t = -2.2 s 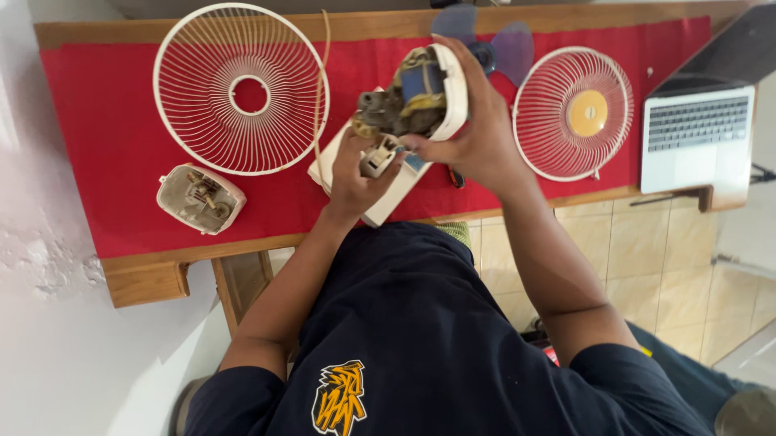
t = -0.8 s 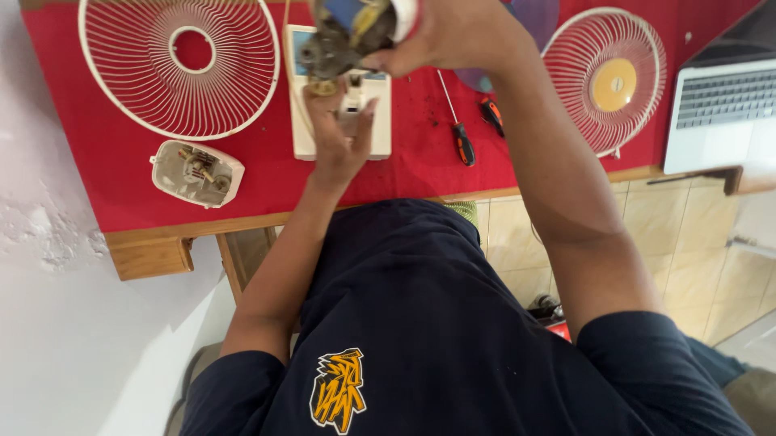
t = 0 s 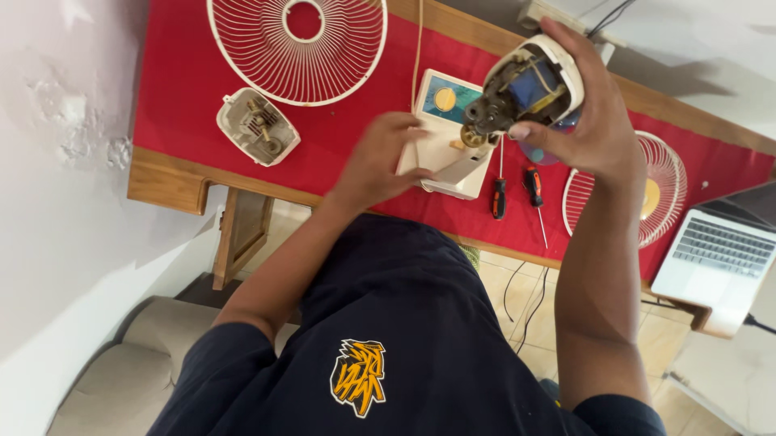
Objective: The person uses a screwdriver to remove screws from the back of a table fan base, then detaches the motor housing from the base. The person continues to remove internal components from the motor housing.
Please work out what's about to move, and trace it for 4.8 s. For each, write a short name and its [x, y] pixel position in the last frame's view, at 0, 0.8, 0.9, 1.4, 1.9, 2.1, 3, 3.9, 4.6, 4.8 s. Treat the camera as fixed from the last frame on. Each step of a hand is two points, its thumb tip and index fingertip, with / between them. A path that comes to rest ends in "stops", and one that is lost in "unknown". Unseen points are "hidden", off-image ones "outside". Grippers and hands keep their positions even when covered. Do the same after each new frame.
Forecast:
cream motor cover with yellow knob: [258, 127] [267, 138] [277, 141] [365, 134] [379, 134] [380, 135] [395, 142] [409, 150] stops
small round plastic gear: hidden hidden hidden hidden hidden [387, 141] [404, 146] [414, 154] [413, 149] [419, 146]
left hand: [431, 175]/[425, 130] [248, 120]/[245, 113] [256, 121]/[252, 107] [334, 113]/[335, 60] [365, 137]/[344, 73] [319, 94]/[349, 78] [339, 97]/[349, 83] [359, 110]/[361, 107] stops
right hand: [514, 137]/[550, 28] [648, 97]/[626, 24] [658, 115]/[645, 53] [371, 161]/[386, 142] [393, 148]/[402, 133] [399, 141]/[404, 125] [419, 141]/[421, 128] [424, 149]/[430, 136] [436, 153]/[425, 131] [444, 147]/[429, 126]

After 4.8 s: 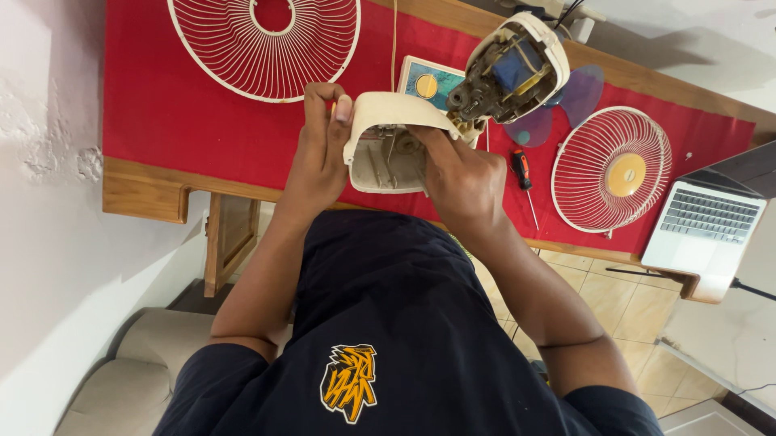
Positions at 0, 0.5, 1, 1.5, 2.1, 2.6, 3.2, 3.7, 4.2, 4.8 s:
cream motor cover with yellow knob: [396, 143] [392, 144] [398, 149] [405, 155] [405, 159] [401, 158] [398, 158] [399, 159] [393, 156] [387, 155]
small round plastic gear: [407, 142] [407, 147] hidden hidden hidden hidden hidden [410, 160] [402, 162] [400, 159]
left hand: [339, 105]/[345, 104] [336, 103]/[338, 94] [345, 108]/[350, 98] [343, 119]/[361, 109] [376, 175]/[348, 122] [387, 183]/[358, 119] [378, 175]/[361, 112] [380, 173]/[362, 112] [362, 154]/[353, 123] [349, 164]/[371, 138]
right hand: [432, 142]/[416, 121] [416, 162]/[435, 159] [429, 155]/[428, 137] [425, 160]/[424, 145] [435, 155]/[436, 142] [425, 159]/[426, 144] [429, 157]/[424, 146] [423, 154]/[432, 140] [417, 150]/[418, 146] [416, 153]/[427, 144]

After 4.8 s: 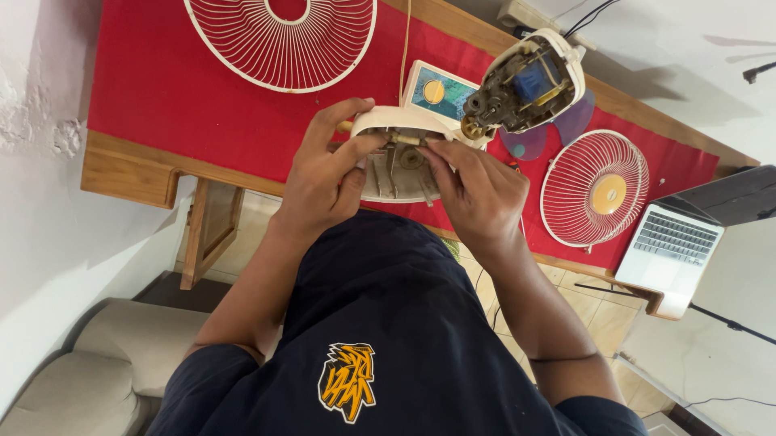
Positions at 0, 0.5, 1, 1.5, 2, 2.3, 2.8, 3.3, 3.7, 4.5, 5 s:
cream motor cover with yellow knob: [399, 154] [403, 154] [406, 153] [407, 161] [404, 163] [396, 163] [402, 177] [402, 169] [403, 165] stops
small round plastic gear: [411, 159] hidden hidden hidden hidden hidden [422, 196] [453, 197] [463, 194] [468, 180] [444, 177]
left hand: [358, 160]/[385, 135] [363, 162]/[386, 134] [376, 158]/[364, 118] [349, 132]/[366, 116] [342, 121]/[356, 119] [331, 116]/[360, 118] [342, 115]/[382, 124] [334, 109]/[372, 119] [333, 106]/[371, 115] [333, 106]/[366, 120] [330, 107]/[367, 120]
right hand: [428, 154]/[441, 145] [421, 169]/[423, 154] [417, 185]/[414, 167] [416, 190]/[419, 180] [414, 197]/[413, 182] [413, 199]/[412, 183] [436, 222]/[428, 207] [470, 197]/[484, 169] [481, 202]/[479, 185] [457, 192]/[463, 161] [440, 189]/[458, 170]

